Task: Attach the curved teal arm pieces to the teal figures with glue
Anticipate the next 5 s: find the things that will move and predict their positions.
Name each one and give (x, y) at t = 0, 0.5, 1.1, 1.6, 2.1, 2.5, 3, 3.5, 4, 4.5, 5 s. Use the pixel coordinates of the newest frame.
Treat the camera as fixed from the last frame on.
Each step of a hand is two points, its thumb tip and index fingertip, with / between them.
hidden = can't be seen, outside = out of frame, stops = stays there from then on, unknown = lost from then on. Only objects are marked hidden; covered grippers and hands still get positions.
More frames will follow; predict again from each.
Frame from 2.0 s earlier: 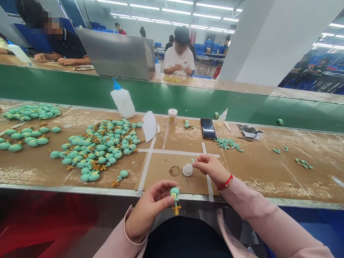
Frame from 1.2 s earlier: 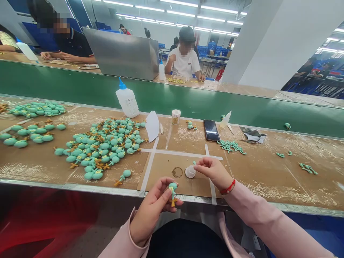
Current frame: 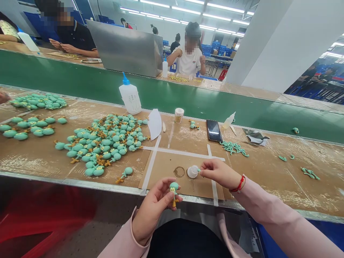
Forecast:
teal figure with orange legs: (174, 191) (183, 180) (191, 176) (191, 176) (192, 176) (194, 175) (191, 182) (190, 185) (188, 187) (185, 183) (186, 183)
curved teal arm piece: (199, 170) (206, 173) (207, 175) (203, 176) (201, 176) (199, 179) (194, 194) (193, 198) (192, 199) (189, 196) (190, 196)
left hand: (176, 190)/(176, 182) (185, 179)/(186, 171) (197, 184)/(190, 167) (198, 184)/(190, 167) (198, 183)/(190, 169) (196, 184)/(193, 166) (189, 193)/(191, 173) (188, 202)/(190, 180) (188, 203)/(189, 180) (185, 200)/(186, 177) (189, 200)/(188, 177)
right hand: (199, 174)/(204, 176) (209, 174)/(205, 176) (209, 176)/(200, 177) (205, 177)/(201, 180) (203, 182)/(199, 184) (204, 186)/(202, 188) (196, 198)/(204, 181) (198, 201)/(197, 188) (197, 202)/(196, 191) (194, 199)/(196, 192) (195, 197)/(196, 190)

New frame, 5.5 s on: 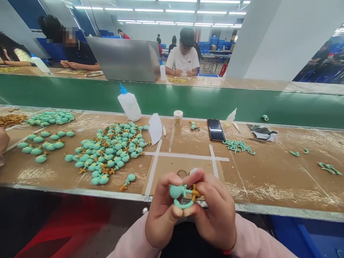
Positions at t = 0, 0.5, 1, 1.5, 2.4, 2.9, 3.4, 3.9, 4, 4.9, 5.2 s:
teal figure with orange legs: (180, 191) (182, 192) (183, 192) (181, 188) (172, 173) (185, 134) (192, 112) (206, 110) stops
curved teal arm piece: (184, 206) (186, 206) (187, 205) (187, 186) (177, 165) (187, 130) (192, 110) (206, 108) stops
teal figure with orange legs: (130, 180) (130, 180) (130, 180) (130, 180) (130, 180) (129, 181) (129, 182) (132, 169) (133, 166) (154, 174) (155, 176)
curved teal arm piece: hidden hidden hidden hidden hidden hidden hidden hidden (238, 147) (240, 156) (233, 163)
left hand: (178, 206)/(178, 186) (179, 207)/(181, 187) (181, 207)/(182, 186) (177, 195)/(184, 180) (172, 177)/(178, 181) (146, 169)/(146, 171) (130, 182)/(126, 176) unknown
right hand: (191, 208)/(193, 198) (192, 209)/(194, 198) (193, 207)/(194, 199) (194, 188)/(194, 197) (185, 181)/(191, 185) (194, 121)/(197, 126) (202, 112)/(206, 113) (241, 143)/(239, 145) (241, 149)/(238, 149) (240, 156)/(240, 157) (228, 163)/(224, 163)

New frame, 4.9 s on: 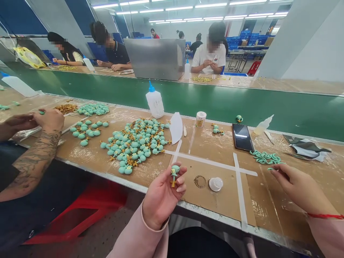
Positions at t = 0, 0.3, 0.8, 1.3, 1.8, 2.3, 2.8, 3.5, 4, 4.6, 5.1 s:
teal figure with orange legs: (175, 173) (176, 176) (180, 178) (182, 178) (184, 184) (180, 183) (182, 183) (184, 184) (185, 183) (199, 187) (209, 189)
curved teal arm piece: (271, 170) (265, 179) (246, 174) (244, 175) (227, 173) (222, 174) (221, 175) (224, 181) (223, 180) (231, 179) (228, 184)
left hand: (172, 167)/(178, 163) (174, 169)/(181, 169) (177, 172)/(184, 170) (180, 171)/(187, 170) (183, 175)/(191, 180) (178, 174)/(185, 179) (179, 176)/(186, 178) (184, 179)/(189, 179) (186, 181)/(190, 176) (201, 188)/(202, 177) (218, 198)/(212, 179)
right hand: (272, 171)/(271, 172) (258, 178)/(252, 176) (250, 176)/(242, 170) (246, 180)/(244, 179) (227, 177)/(233, 181) (219, 178)/(227, 183) (218, 179)/(226, 184) (225, 185)/(232, 190) (224, 186)/(229, 189) (233, 180)/(230, 184) (229, 186)/(224, 187)

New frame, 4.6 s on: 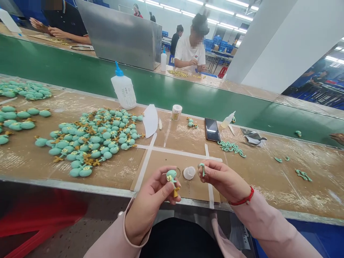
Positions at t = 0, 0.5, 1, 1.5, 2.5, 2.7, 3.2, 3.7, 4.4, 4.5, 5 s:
teal figure with orange legs: (173, 180) (182, 180) (181, 179) (182, 179) (183, 183) (183, 191) (183, 197) (185, 200) stops
curved teal arm piece: (203, 168) (200, 172) (194, 176) (192, 180) (185, 191) (187, 208) (188, 215) (189, 219) stops
left hand: (175, 181)/(176, 170) (190, 187)/(185, 170) (190, 186)/(183, 168) (190, 187)/(184, 167) (186, 192)/(188, 175) (182, 205)/(189, 185) (183, 217)/(188, 193) (182, 225)/(189, 201) (182, 227)/(189, 203) (182, 227)/(189, 203) (181, 224)/(189, 201)
right hand: (204, 169)/(202, 173) (201, 174)/(197, 176) (195, 181)/(194, 184) (193, 187)/(193, 190) (193, 193)/(189, 201) (186, 209)/(199, 190) (190, 222)/(189, 200) (190, 225)/(193, 209) (189, 221)/(195, 211) (191, 224)/(194, 211) (190, 221)/(190, 203)

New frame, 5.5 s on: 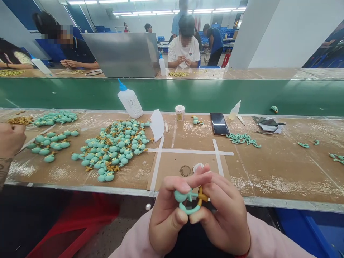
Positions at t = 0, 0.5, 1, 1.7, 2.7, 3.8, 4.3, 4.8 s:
teal figure with orange legs: (185, 194) (187, 192) (189, 191) (189, 179) (171, 138) (225, 100) stops
curved teal arm piece: (190, 211) (192, 207) hidden (195, 173) (173, 134) (226, 99) stops
teal figure with orange legs: (139, 152) (139, 152) (139, 152) (139, 152) (139, 152) (140, 153) (143, 153) (147, 163)
curved teal arm piece: hidden hidden hidden hidden hidden hidden (229, 137) (237, 143)
left hand: (181, 215)/(187, 194) (181, 212)/(187, 192) (182, 210)/(187, 191) (178, 186)/(187, 174) (166, 155)/(170, 155) (139, 154)/(139, 152) (144, 151)/(143, 151) (141, 154)/(150, 159)
right hand: (189, 214)/(193, 201) (191, 212)/(191, 193) (191, 206)/(189, 190) (198, 180)/(209, 204) (186, 155)/(191, 157) (239, 124)/(239, 125) (233, 140)/(234, 140) (235, 142)/(236, 142)

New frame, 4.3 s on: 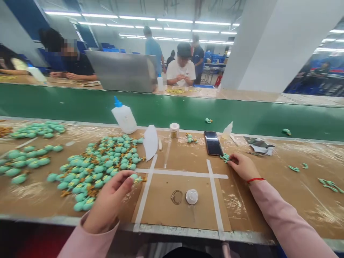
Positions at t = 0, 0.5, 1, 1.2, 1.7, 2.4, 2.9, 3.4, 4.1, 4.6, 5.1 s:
teal figure with orange legs: (136, 178) (139, 194) (137, 204) (140, 203) (135, 199) (139, 195) (163, 211) (184, 211) (169, 209) (167, 217) (168, 212)
curved teal arm piece: (226, 158) (234, 166) (237, 169) (233, 174) (226, 184) (219, 178) (220, 185) (198, 206) (200, 187) stops
left hand: (137, 176)/(136, 174) (133, 183)/(143, 188) (132, 183)/(144, 192) (134, 183)/(146, 194) (134, 182)/(140, 193) (139, 180)/(144, 190) (172, 195)/(168, 202) (196, 206)/(192, 215) (175, 207)/(177, 201) (174, 220)/(171, 210) (172, 219)/(172, 200)
right hand: (230, 161)/(231, 162) (232, 165)/(234, 165) (232, 172)/(231, 169) (230, 178)/(229, 179) (225, 183)/(222, 179) (217, 182)/(220, 180) (220, 191)/(218, 189) (195, 215)/(199, 214) (196, 191)/(207, 194) (194, 191)/(205, 195) (198, 190)/(205, 195)

